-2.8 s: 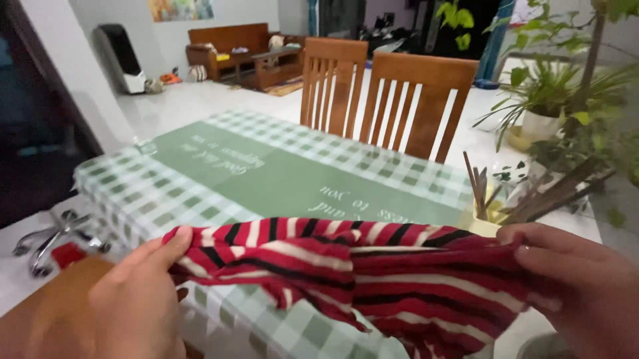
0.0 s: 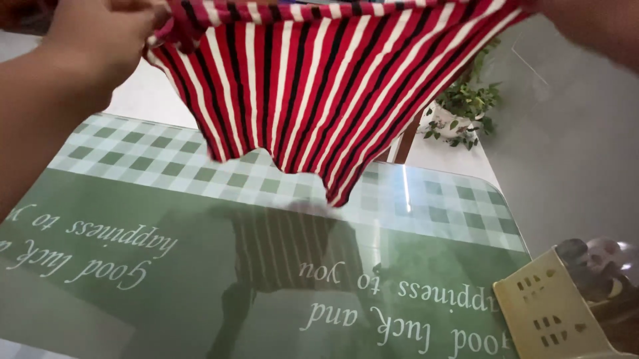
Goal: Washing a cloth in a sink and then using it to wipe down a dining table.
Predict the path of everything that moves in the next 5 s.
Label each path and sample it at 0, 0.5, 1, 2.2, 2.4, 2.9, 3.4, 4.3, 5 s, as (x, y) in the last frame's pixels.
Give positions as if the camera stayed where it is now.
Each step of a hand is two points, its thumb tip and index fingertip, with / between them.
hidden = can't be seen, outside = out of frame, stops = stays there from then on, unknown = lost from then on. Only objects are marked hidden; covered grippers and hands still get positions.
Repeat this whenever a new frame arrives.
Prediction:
red, black and white striped cloth: (305, 88) (295, 328) outside (308, 324) (318, 319) (367, 342) (339, 319) (325, 350) (363, 335)
left hand: (153, 17)/(159, 15) outside outside outside outside (219, 290)/(211, 288) outside outside (362, 324)/(348, 288)

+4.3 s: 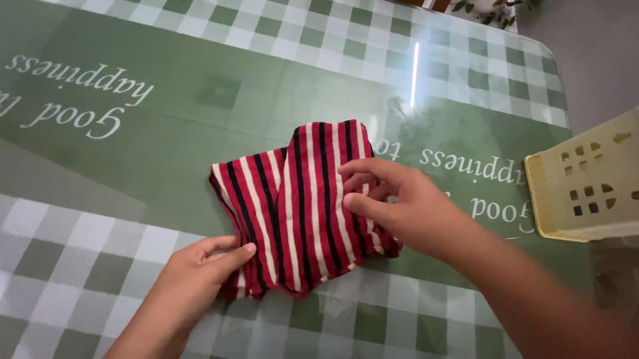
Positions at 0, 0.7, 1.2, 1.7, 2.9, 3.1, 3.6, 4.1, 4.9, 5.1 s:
red, black and white striped cloth: (305, 209) (350, 199) (341, 174) (353, 190) (257, 274) (274, 245) (295, 143) (290, 193) (293, 282) (328, 186)
left hand: (253, 243)/(248, 245) (350, 186)/(337, 152) (392, 234)/(388, 204) (378, 280)/(412, 262) (243, 266)/(254, 218) (258, 230)/(264, 188) (280, 131)/(284, 97) (267, 190)/(278, 150) (276, 276)/(293, 231) (317, 176)/(324, 144)
right hand: (348, 203)/(342, 173) (404, 207)/(397, 195) (389, 158)/(388, 137) (378, 154)/(403, 116) (272, 288)/(273, 246) (287, 248)/(274, 207) (303, 140)/(301, 115) (302, 205)/(297, 169) (309, 322)/(294, 273) (325, 210)/(324, 169)

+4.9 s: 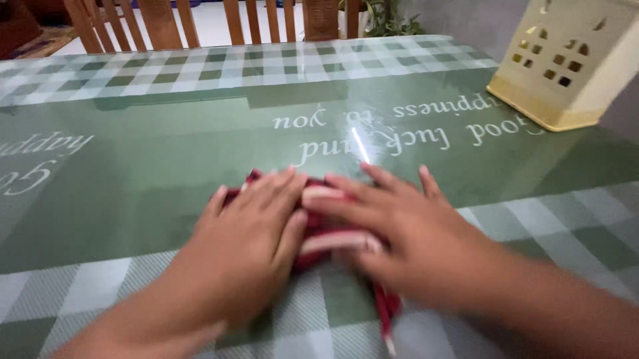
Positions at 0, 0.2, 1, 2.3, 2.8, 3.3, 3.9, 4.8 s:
red, black and white striped cloth: (319, 221) (318, 138) (373, 277) (392, 174) (392, 232) (408, 112) (303, 210) (381, 180)
left hand: (297, 223)/(299, 176) (304, 131)/(300, 111) (339, 276)/(343, 239) (379, 190)/(369, 143) (378, 256)/(378, 189) (307, 199)/(291, 137) (274, 136)/(262, 120) (250, 132)/(251, 128)
right hand: (356, 260)/(316, 203) (324, 149)/(308, 119) outside/(386, 299) (416, 206)/(400, 172) (408, 291)/(396, 209) (434, 110)/(428, 95) (336, 254)/(308, 205) (418, 182)/(386, 160)

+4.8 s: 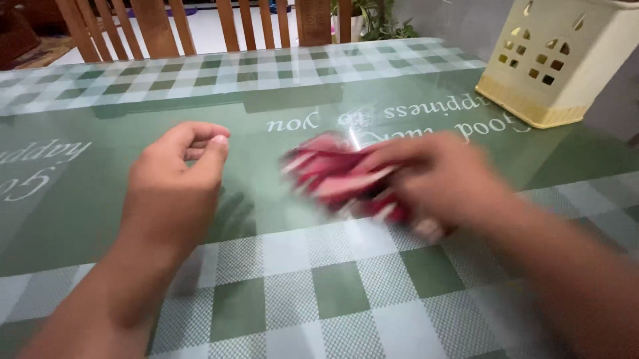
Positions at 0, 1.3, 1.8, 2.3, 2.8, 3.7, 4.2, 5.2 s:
red, black and white striped cloth: (354, 182) (436, 138) (394, 147) (357, 170) (476, 138) (609, 139) (422, 167) (394, 104)
left hand: (219, 140)/(222, 136) (311, 219)/(322, 207) (300, 203)/(307, 185) (295, 186)/(293, 165) (309, 213)/(306, 183) (328, 208)/(332, 193) (323, 215)/(331, 201) (322, 192)/(326, 162)
right hand: (390, 183)/(359, 164) (453, 161)/(445, 148) (408, 175)/(399, 159) (397, 228)/(364, 197) (517, 153)/(496, 137) (632, 153)/(617, 130) (473, 174)/(448, 166) (431, 120)/(406, 110)

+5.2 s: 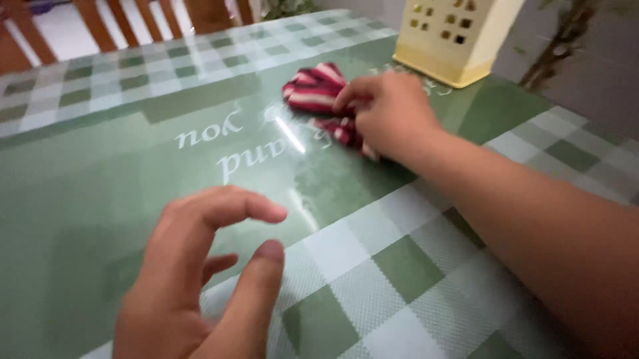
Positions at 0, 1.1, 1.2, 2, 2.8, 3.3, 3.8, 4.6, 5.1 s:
red, black and white striped cloth: (324, 102) (335, 132) (339, 219) (332, 198) (268, 247) outside outside (522, 98) (344, 237)
left hand: (273, 252)/(269, 215) (258, 253)/(259, 229) (257, 250)/(260, 221) (267, 243)/(278, 218) (264, 253)/(265, 201) (47, 320)/(99, 292) outside (116, 264)/(96, 228) (286, 208)/(270, 170)
right hand: (368, 113)/(339, 106) (384, 143)/(356, 149) (419, 223)/(399, 237) (407, 204)/(376, 208) (330, 236)/(303, 244) outside outside (517, 132)/(481, 111) (438, 268)/(355, 255)

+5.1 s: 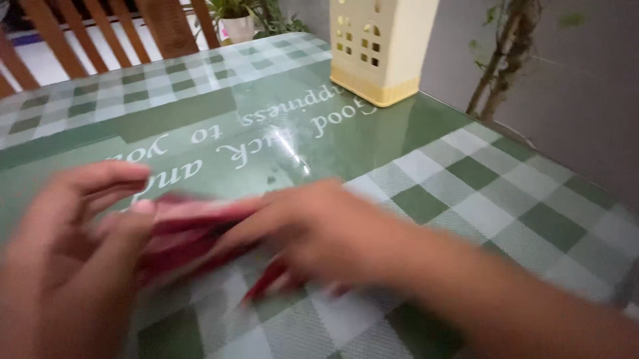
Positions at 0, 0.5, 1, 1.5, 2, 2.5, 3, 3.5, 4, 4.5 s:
red, black and white striped cloth: (200, 234) (346, 174) (453, 148) (298, 254) (375, 203) (506, 146) (347, 253) (465, 173) (313, 295) (255, 205)
left hand: (149, 209)/(141, 178) (216, 207)/(222, 192) (218, 220)/(224, 215) (188, 231)/(200, 223) (221, 231)/(230, 227) (238, 224)/(246, 217) (227, 227)/(232, 222) (235, 232)/(241, 221) (238, 229)/(242, 223) (229, 211)/(228, 182)
right hand: (291, 264)/(214, 251) (375, 241)/(340, 207) (493, 177)/(456, 158) (382, 283)/(335, 272) (389, 270)/(372, 251) (543, 169)/(504, 147) (430, 299)/(386, 289) (513, 201)/(484, 198) (407, 348)/(368, 342) (302, 187)/(280, 199)

